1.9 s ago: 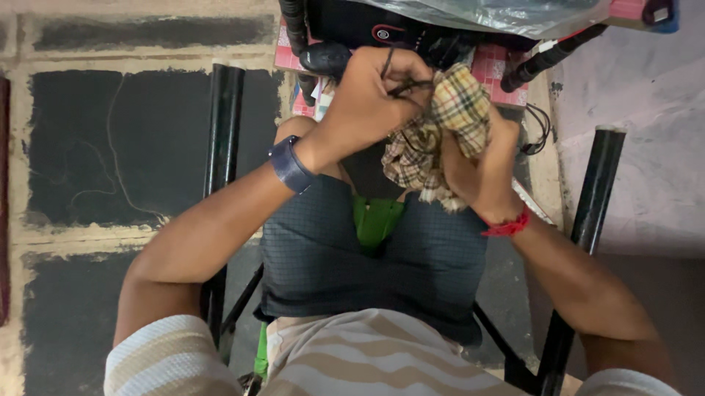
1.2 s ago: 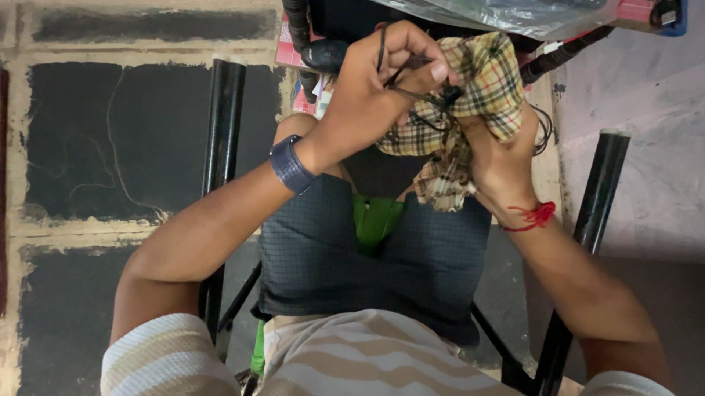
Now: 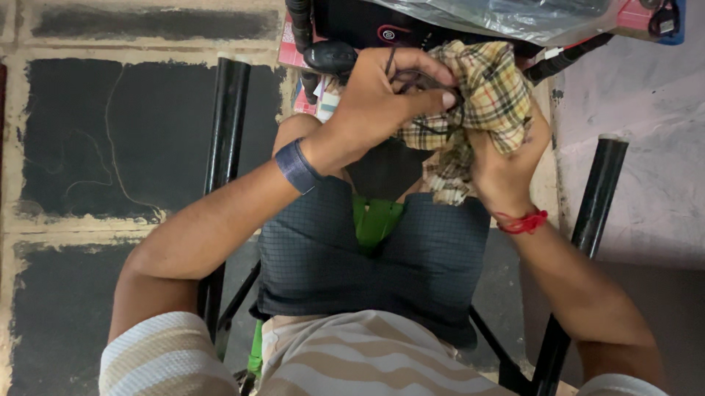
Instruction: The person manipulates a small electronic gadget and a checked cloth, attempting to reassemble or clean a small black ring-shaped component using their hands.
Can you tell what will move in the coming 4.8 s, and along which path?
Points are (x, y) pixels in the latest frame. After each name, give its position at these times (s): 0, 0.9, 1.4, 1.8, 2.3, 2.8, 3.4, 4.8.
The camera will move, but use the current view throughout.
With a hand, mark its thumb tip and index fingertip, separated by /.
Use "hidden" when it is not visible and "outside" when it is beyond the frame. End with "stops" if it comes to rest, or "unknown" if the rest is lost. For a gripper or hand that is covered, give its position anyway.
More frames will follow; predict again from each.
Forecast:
beige checked cloth: (471, 108) (459, 102) (454, 109) (461, 104) (459, 112) (456, 110) (450, 121) (461, 99)
thin black cable: (413, 81) (408, 82) (405, 72) (404, 72) (411, 86) (404, 78) (407, 75) (414, 98)
left hand: (448, 101)/(453, 84) (432, 96)/(437, 85) (433, 85)/(436, 69) (432, 90)/(433, 75) (433, 102)/(435, 92) (434, 89)/(435, 79) (436, 94)/(439, 73) (427, 103)/(442, 82)
right hand: (471, 119)/(483, 85) (467, 114)/(457, 87) (459, 120)/(457, 90) (472, 114)/(469, 86) (459, 118)/(462, 87) (468, 117)/(468, 86) (464, 122)/(455, 88) (445, 122)/(458, 87)

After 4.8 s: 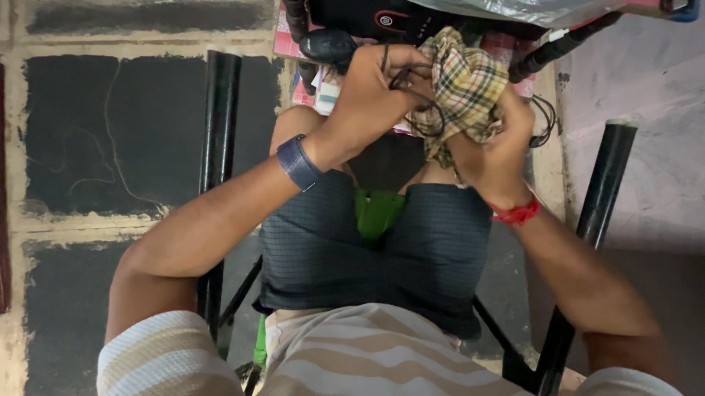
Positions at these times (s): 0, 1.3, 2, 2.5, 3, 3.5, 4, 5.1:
beige checked cloth: (463, 90) (450, 93) (455, 113) (449, 111) (477, 92) (448, 113) (451, 96) (429, 121)
thin black cable: (414, 90) (409, 74) (410, 75) (408, 76) (417, 89) (412, 83) (415, 84) (395, 47)
left hand: (428, 95)/(443, 73) (432, 73)/(441, 59) (428, 79)/(438, 63) (425, 82)/(442, 65) (438, 90)/(450, 66) (434, 94)/(433, 80) (432, 85)/(439, 72) (421, 46)/(415, 50)
right hand: (446, 114)/(460, 78) (477, 99)/(467, 54) (478, 80)/(480, 61) (447, 106)/(460, 59) (484, 93)/(490, 50) (445, 109)/(465, 75) (447, 107)/(471, 64) (432, 123)/(443, 87)

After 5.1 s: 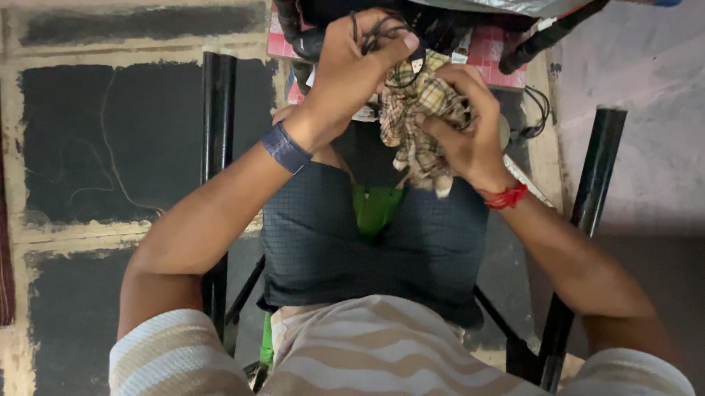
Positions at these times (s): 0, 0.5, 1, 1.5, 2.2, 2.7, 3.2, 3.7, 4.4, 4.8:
beige checked cloth: (424, 116) (466, 66) outside (550, 14) stops
thin black cable: (388, 42) (398, 39) (394, 46) (411, 72) (470, 56) (464, 52) (427, 68) (449, 82) (494, 57) (511, 42)
left hand: (414, 40)/(408, 44) (420, 48)/(419, 48) (417, 53)/(420, 51) (421, 79)/(431, 58) (394, 29)/(393, 30) (432, 74)/(443, 75) (427, 104)/(432, 104) (413, 52)/(398, 85) (370, 3)/(409, 32) outside/(357, 86)

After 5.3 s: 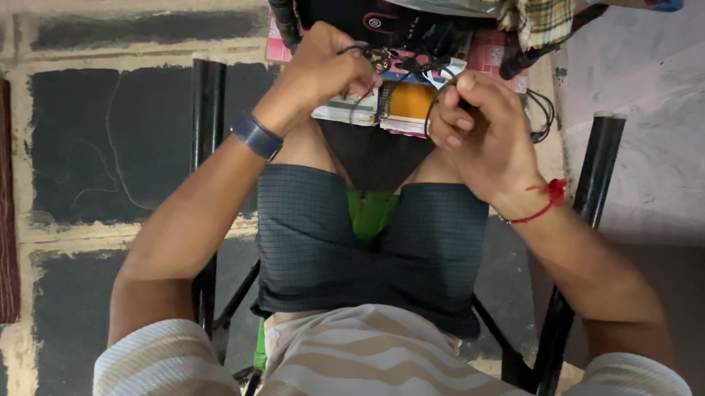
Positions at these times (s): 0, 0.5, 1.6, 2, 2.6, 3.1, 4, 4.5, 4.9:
thin black cable: (438, 82) (442, 92) (452, 78) (479, 72) (424, 90) (440, 86) (417, 96) (419, 105) (433, 94)
left hand: (374, 56)/(373, 76) (386, 84)/(406, 26) (424, 77)/(436, 77) (437, 115)/(445, 106) (432, 97)/(421, 83) (423, 77)/(432, 72) (419, 117)/(413, 112) (413, 77)/(419, 71) (410, 79)/(414, 65)
right hand: (467, 79)/(458, 107) (476, 87)/(453, 107) (497, 81)/(462, 73) (479, 83)/(474, 48) (438, 95)/(419, 96) (473, 81)/(440, 82) (426, 104)/(416, 92) (438, 101)/(416, 114) (462, 89)/(436, 107)

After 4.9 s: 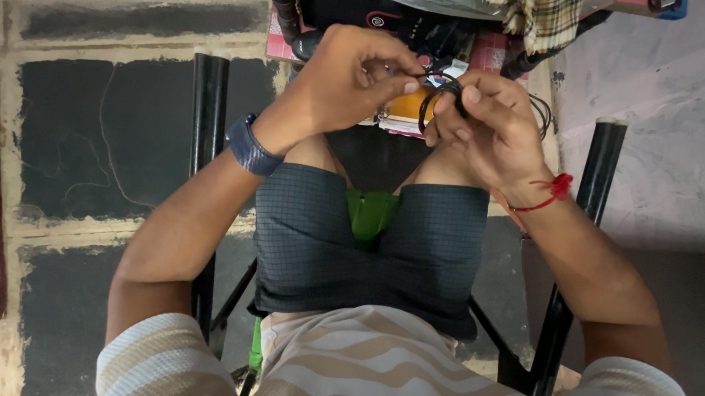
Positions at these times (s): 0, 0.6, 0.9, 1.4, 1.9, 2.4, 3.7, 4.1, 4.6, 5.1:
thin black cable: (441, 97) (435, 93) (446, 79) (434, 84) (429, 90) (432, 80) (438, 91) stops
left hand: (418, 81)/(422, 66) (421, 83)/(429, 77) (424, 86)/(432, 77) (420, 100)/(420, 87) (412, 110)/(431, 59) (424, 92)/(427, 61) (414, 62)/(407, 46) (418, 61)/(407, 32) (429, 80)/(431, 64) (425, 75)/(426, 59)
right hand: (471, 92)/(443, 110) (466, 89)/(438, 106) (475, 81)/(447, 98) (460, 81)/(441, 92) (456, 78)/(442, 85) (453, 81)/(443, 89) (466, 73)/(457, 75) (469, 74)/(459, 71) (463, 76)/(457, 68) (478, 72)/(452, 69)

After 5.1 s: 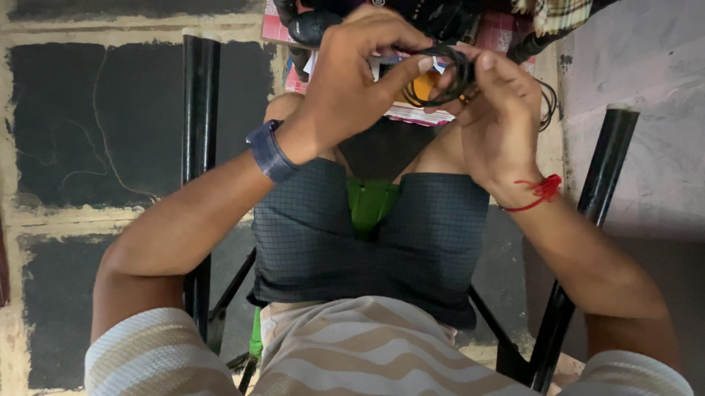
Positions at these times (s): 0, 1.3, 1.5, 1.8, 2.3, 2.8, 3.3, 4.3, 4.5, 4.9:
thin black cable: (438, 75) (431, 63) (430, 62) (428, 63) (426, 62) (432, 67) (433, 68) (434, 75) (431, 80) (431, 74)
left hand: (428, 62)/(429, 44) (426, 41)/(436, 27) (426, 43)/(434, 24) (426, 45)/(433, 24) (423, 45)/(430, 25) (424, 59)/(419, 15) (413, 54)/(425, 24) (428, 80)/(422, 71) (434, 86)/(416, 73) (426, 66)/(429, 44)
right hand: (483, 58)/(457, 55) (469, 69)/(459, 50) (456, 74)/(452, 54) (455, 77)/(453, 51) (464, 67)/(467, 44) (454, 72)/(451, 60) (450, 78)/(452, 60) (443, 77)/(454, 62) (444, 76)/(452, 67) (446, 76)/(455, 62)

